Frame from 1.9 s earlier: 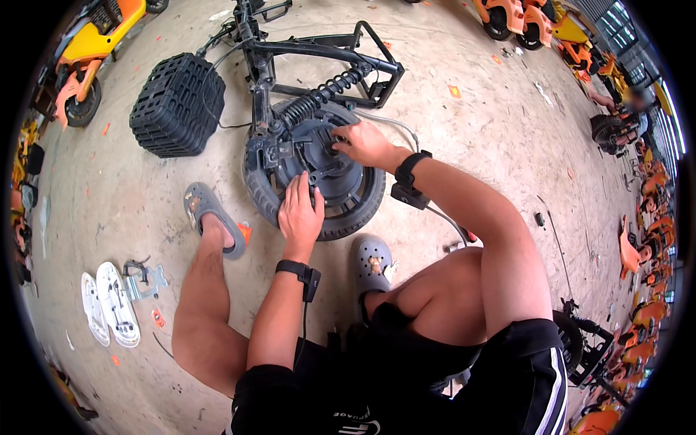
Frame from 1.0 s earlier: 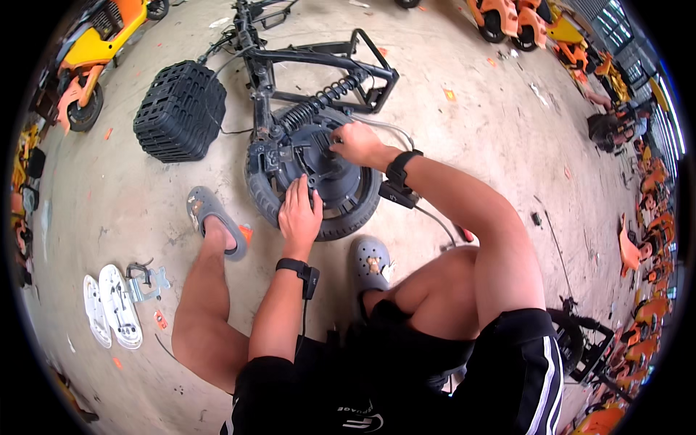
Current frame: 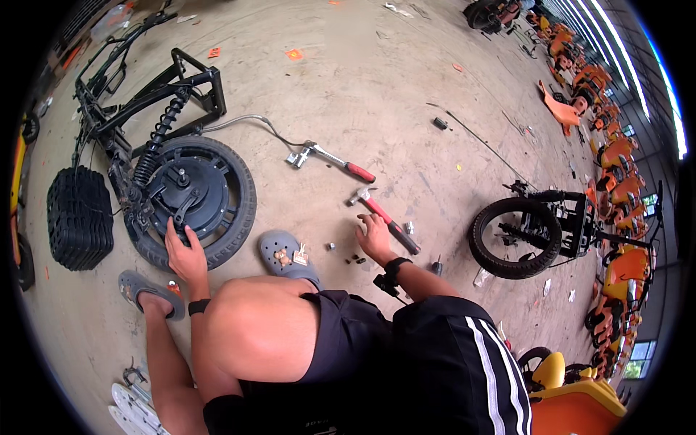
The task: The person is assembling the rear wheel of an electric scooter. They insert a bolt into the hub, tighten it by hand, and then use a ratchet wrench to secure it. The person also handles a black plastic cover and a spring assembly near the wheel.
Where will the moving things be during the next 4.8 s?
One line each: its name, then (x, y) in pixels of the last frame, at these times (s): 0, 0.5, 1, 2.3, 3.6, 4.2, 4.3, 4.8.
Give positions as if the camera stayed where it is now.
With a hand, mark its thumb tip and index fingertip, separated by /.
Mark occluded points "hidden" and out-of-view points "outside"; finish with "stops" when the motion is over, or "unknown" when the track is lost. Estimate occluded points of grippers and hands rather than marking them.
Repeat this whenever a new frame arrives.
ratchet wrench with red handle: (340, 163) (340, 163) (343, 162) (335, 190) hidden hidden hidden hidden
left hand: (185, 227)/(170, 217) (177, 232)/(163, 220) (181, 231)/(168, 220) (187, 230)/(170, 217) (196, 206)/(181, 203) (199, 202)/(182, 200) (198, 204)/(181, 202) (196, 214)/(178, 211)
right hand: (358, 228)/(360, 216) (381, 232)/(387, 221) (359, 184)/(370, 168) (344, 206)/(351, 209) (284, 208)/(289, 199) (285, 210)/(290, 197) (284, 210)/(289, 196) (290, 213)/(294, 196)

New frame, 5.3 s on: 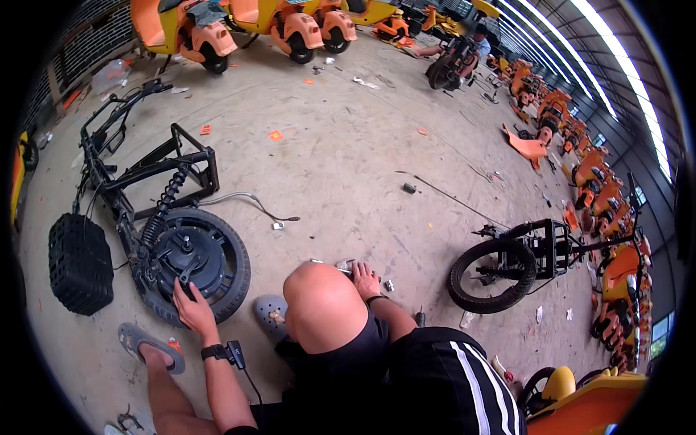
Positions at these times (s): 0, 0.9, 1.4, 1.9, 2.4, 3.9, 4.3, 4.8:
left hand: (192, 287)/(177, 282) (187, 295)/(173, 278) (189, 294)/(174, 278) (189, 297)/(174, 281) (187, 289)/(171, 278) (193, 283)/(193, 289) stops
right hand: (344, 285)/(355, 262) (350, 289)/(354, 272) (355, 289)/(355, 274) (361, 291)/(359, 288) (357, 297)/(355, 291) (349, 286)/(355, 272) stops

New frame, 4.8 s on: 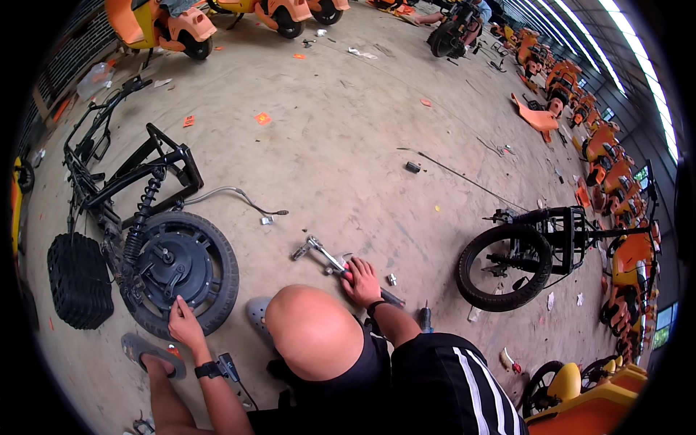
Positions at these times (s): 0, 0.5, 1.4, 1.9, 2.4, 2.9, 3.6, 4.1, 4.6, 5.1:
ratchet wrench with red handle: (334, 261) (333, 262) (335, 259) (335, 255) (340, 254) (340, 256) (310, 232) stops
left hand: (178, 296)/(179, 299) (180, 301)/(176, 299) (189, 303)/(186, 300) (192, 303)/(191, 302) (194, 302)/(192, 301) (195, 301)/(193, 300) (194, 303)/(193, 302) (193, 302)/(191, 300) (193, 292)/(192, 292) (175, 305)/(151, 275)
right hand: (344, 279)/(350, 261) (344, 280)/(350, 262) (344, 279)/(351, 259) (349, 278)/(348, 257) (353, 274)/(349, 256) (356, 271)/(350, 255) (297, 214)/(301, 211) (288, 206)/(292, 205) (294, 203)/(299, 208) (295, 206)/(300, 208)

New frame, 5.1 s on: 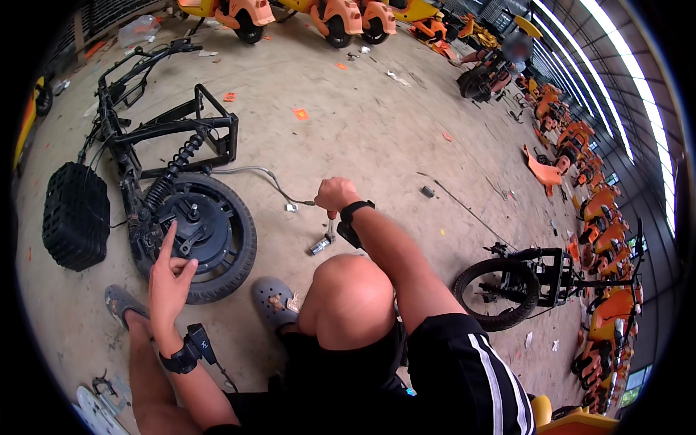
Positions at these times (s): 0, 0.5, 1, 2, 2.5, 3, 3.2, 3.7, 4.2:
left hand: (193, 261)/(174, 225) (192, 268)/(180, 254) (150, 279)/(152, 285) (161, 277)/(151, 266) unknown
right hand: (323, 198)/(325, 202) (317, 199)/(318, 202) (313, 198)/(314, 199) stops

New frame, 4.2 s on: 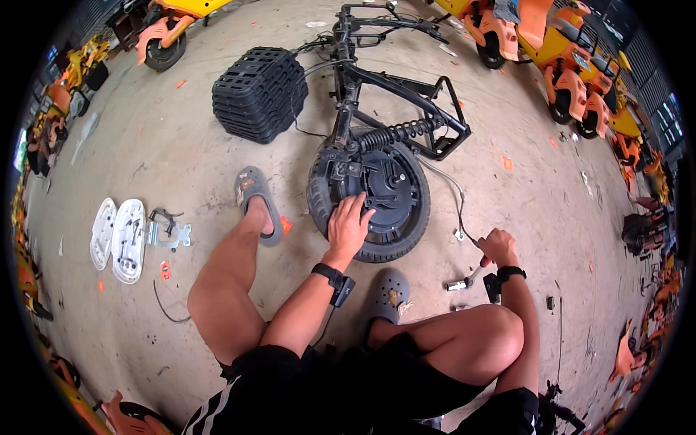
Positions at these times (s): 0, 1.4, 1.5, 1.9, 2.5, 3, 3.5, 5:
ratchet wrench with red handle: (477, 269) (461, 278) (460, 279) (459, 280) (460, 280) (461, 280) (461, 280) (448, 315)
left hand: (372, 211)/(362, 194) (356, 203)/(348, 187) (356, 203)/(348, 187) (356, 203)/(348, 187) (356, 203)/(348, 187) (356, 203)/(348, 186) (358, 203)/(350, 187) (361, 205)/(353, 189)

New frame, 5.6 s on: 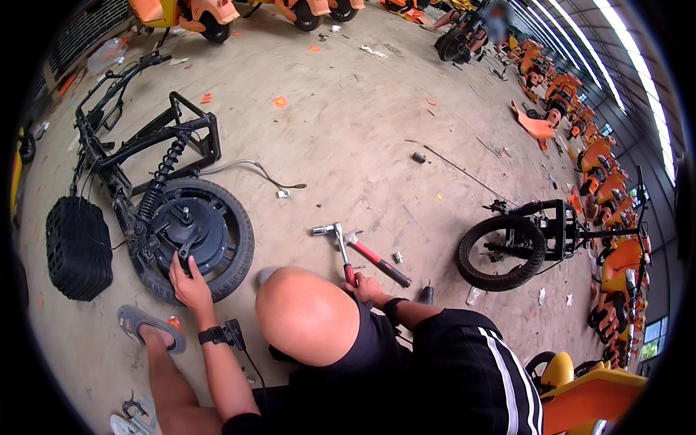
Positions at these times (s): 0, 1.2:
ratchet wrench with red handle: (345, 258) (346, 234)
right hand: (341, 285)/(354, 282) (346, 257)/(345, 260)

